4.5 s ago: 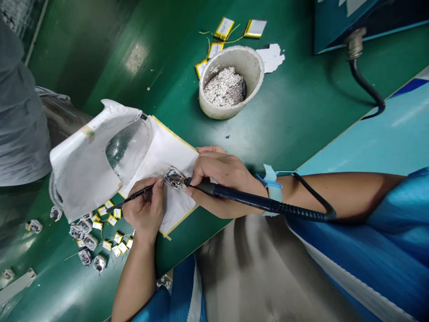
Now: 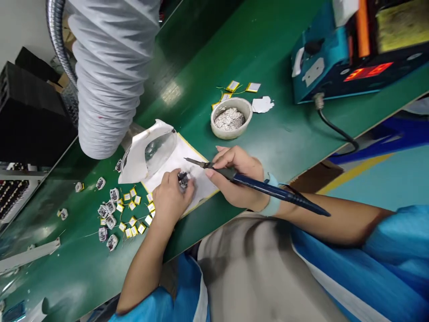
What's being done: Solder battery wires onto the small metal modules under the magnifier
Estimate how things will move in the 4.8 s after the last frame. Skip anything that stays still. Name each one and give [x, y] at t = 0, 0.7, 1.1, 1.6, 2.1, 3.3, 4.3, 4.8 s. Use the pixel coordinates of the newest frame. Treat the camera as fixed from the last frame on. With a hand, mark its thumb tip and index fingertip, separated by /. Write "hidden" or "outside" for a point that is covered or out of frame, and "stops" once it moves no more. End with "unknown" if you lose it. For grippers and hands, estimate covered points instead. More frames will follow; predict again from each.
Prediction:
dark blue soldering iron: [251, 182] [249, 183] [232, 182] [227, 184] [227, 185] [238, 184] [236, 186] [233, 183]
black tweezers: hidden [162, 217] [177, 188] [178, 186] [178, 186] [192, 210] [154, 181] [151, 188]
left hand: [189, 183]/[180, 173] [166, 214]/[167, 210] [172, 187]/[176, 180] [175, 183]/[178, 176] [175, 183]/[178, 175] [182, 201]/[184, 196] [169, 178]/[163, 182] [158, 185]/[160, 175]
right hand: [205, 170]/[216, 171] [201, 175]/[211, 173] [195, 175]/[203, 175] [193, 177]/[200, 177] [192, 178]/[199, 178] [196, 176]/[204, 177] [197, 173]/[206, 174] [195, 172]/[204, 172]

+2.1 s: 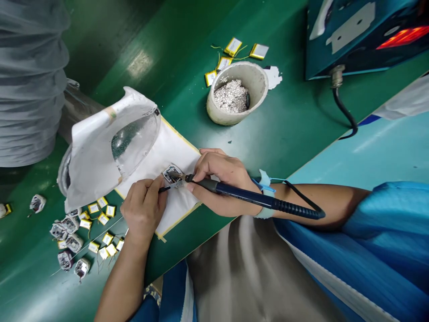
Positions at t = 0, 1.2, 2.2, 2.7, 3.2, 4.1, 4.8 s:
dark blue soldering iron: [240, 193] [261, 194] [255, 196] [250, 191] [243, 191] [242, 195] [246, 194]
black tweezers: [164, 189] [186, 222] [130, 189] [126, 208] [128, 196] [135, 193] [136, 193]
left hand: [160, 185]/[163, 176] [172, 210]/[174, 203] [151, 181]/[143, 187] [137, 200]/[138, 183] [152, 182]/[140, 182] [158, 178]/[151, 179] [157, 181]/[149, 182]
right hand: [188, 183]/[199, 184] [194, 181]/[207, 182] [200, 181]/[214, 181] [195, 178]/[208, 177] [191, 180]/[203, 181] [191, 183]/[201, 184] [192, 179]/[203, 183]

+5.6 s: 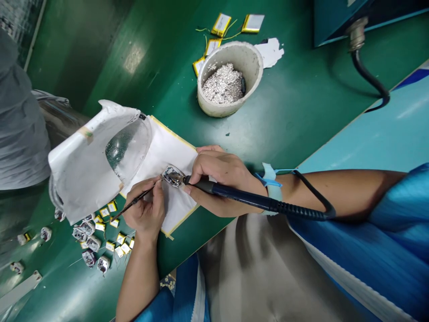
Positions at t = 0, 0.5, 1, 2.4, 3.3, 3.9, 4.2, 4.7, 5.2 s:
dark blue soldering iron: [241, 195] [243, 193] [243, 191] [255, 190] [219, 185] [227, 177] [230, 180] [235, 184] [329, 158]
black tweezers: [137, 199] [134, 200] [134, 199] [135, 212] [108, 206] [99, 204] [113, 208] [146, 216] [137, 245]
small metal module: [21, 239] [21, 239] [21, 239] [21, 239] [21, 239] [21, 239] [14, 279] hidden hidden
small metal module: [173, 177] [173, 177] [173, 177] [173, 177] outside [3, 273] stops
small metal module: [60, 215] [60, 215] [60, 215] [60, 215] [101, 195] [109, 191] [127, 180] [150, 215] [170, 177]
left hand: [158, 182]/[152, 184] [154, 183]/[146, 185] [155, 182]/[145, 185] [148, 194]/[150, 185] [45, 239]/[31, 243] [96, 211]/[86, 196] [54, 232]/[44, 232] [143, 217]/[137, 206] [147, 230]/[147, 222]
right hand: [186, 184]/[197, 186] [187, 182]/[198, 185] [187, 179]/[199, 183] [192, 175]/[208, 177] [180, 183]/[195, 172] [185, 176]/[196, 168] unknown

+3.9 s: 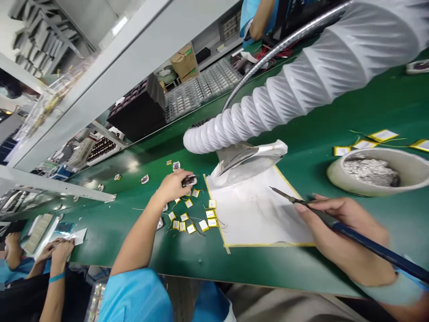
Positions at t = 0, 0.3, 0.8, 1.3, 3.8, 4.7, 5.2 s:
dark blue soldering iron: [349, 232] [354, 234] [363, 239] outside [328, 257] [386, 239] [367, 240]
black tweezers: [186, 182] [197, 190] [226, 211] [218, 219] [276, 245] [253, 208] [252, 207]
small metal module: [192, 180] [205, 182] [216, 216] [269, 199] stops
left hand: [182, 184]/[183, 172] [152, 177]/[147, 173] [225, 209]/[224, 199] [231, 217]/[232, 213] [274, 237]/[293, 246] [249, 204]/[260, 198] [249, 203]/[256, 198]

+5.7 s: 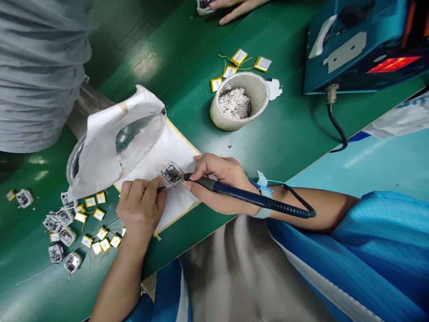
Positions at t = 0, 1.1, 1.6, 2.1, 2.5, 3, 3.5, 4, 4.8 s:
dark blue soldering iron: [236, 192] [250, 201] [248, 194] [243, 187] [242, 189] [239, 194] [237, 195] [241, 192] [239, 196]
black tweezers: [162, 188] [124, 205] [150, 210] [140, 187] [140, 195] [134, 186] [134, 185] [138, 194] [133, 184]
left hand: [159, 184]/[162, 178] [123, 203]/[119, 194] [149, 196]/[155, 191] [153, 183]/[152, 173] [165, 185]/[163, 182] [157, 176]/[153, 175] [160, 175]/[155, 175] [162, 186]/[160, 184] [157, 173]/[149, 174]
right hand: [187, 180]/[196, 182] [194, 186]/[203, 188] [199, 179]/[207, 179] [193, 175]/[203, 177] [193, 177]/[202, 178] [191, 180]/[200, 182] [191, 182]/[200, 184] [193, 178]/[203, 181] [191, 179]/[199, 183]

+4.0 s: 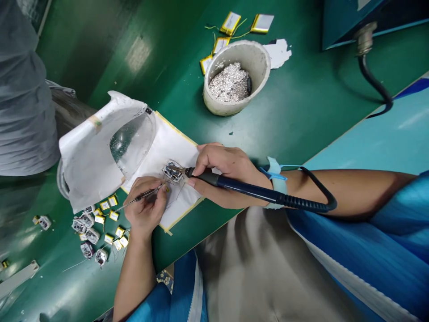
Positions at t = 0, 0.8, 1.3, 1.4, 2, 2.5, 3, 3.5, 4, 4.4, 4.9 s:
dark blue soldering iron: [241, 186] [240, 190] [240, 190] [239, 187] [239, 187] [240, 187] [236, 191] [238, 192] [262, 187] [245, 185] [243, 185]
black tweezers: [141, 197] [136, 188] [137, 187] [136, 187] [140, 198] [139, 197] [135, 185] [134, 186] [177, 187] [65, 216] [112, 196]
small metal module: [173, 172] [173, 172] [173, 172] [173, 172] [173, 172] [173, 172] [173, 172] [173, 172] [176, 176] [70, 205] [55, 197]
left hand: [164, 186]/[160, 185] [158, 174]/[152, 176] [158, 173]/[153, 177] [157, 173]/[152, 175] [165, 187]/[159, 187] [162, 184]/[156, 184] [156, 172]/[154, 178] [158, 173]/[150, 175] [177, 189]/[173, 178] [83, 205]/[72, 202] [109, 200]/[114, 193]

